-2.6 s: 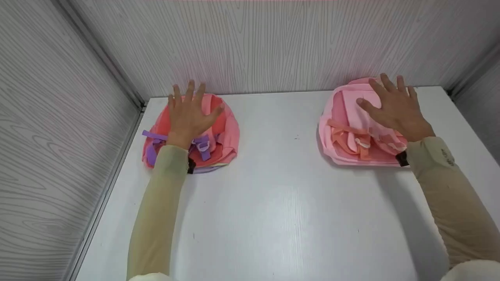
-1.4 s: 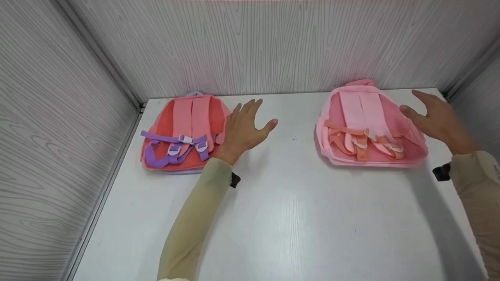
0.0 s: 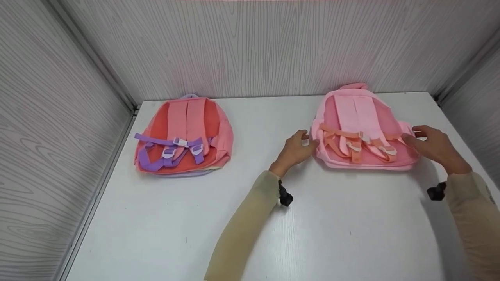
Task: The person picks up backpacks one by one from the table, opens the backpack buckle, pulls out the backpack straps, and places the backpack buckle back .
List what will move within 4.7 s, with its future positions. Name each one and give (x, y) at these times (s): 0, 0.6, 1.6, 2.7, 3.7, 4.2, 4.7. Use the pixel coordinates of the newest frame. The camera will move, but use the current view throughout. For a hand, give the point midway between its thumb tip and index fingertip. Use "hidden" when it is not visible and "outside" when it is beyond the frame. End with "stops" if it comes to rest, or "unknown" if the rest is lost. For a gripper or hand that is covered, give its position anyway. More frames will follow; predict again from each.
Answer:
light pink backpack with orange straps: (362, 130) (363, 131) (356, 135) (336, 142) (314, 149) (304, 151) (293, 155)
left hand: (309, 132) (318, 137) (313, 141) (293, 151) (269, 159) (259, 162) (246, 167)
right hand: (405, 129) (404, 130) (397, 135) (377, 144) (355, 152) (345, 154) (334, 158)

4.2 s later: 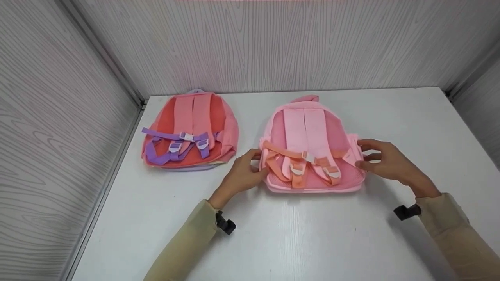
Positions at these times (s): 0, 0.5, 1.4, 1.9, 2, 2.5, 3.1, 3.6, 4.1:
light pink backpack with orange straps: (309, 147) (298, 150) stops
left hand: (264, 157) (251, 161) (245, 161) (259, 154) (264, 153) (283, 156) (287, 158) stops
right hand: (351, 150) (340, 154) (337, 150) (320, 153) (316, 154) (299, 160) (293, 163) stops

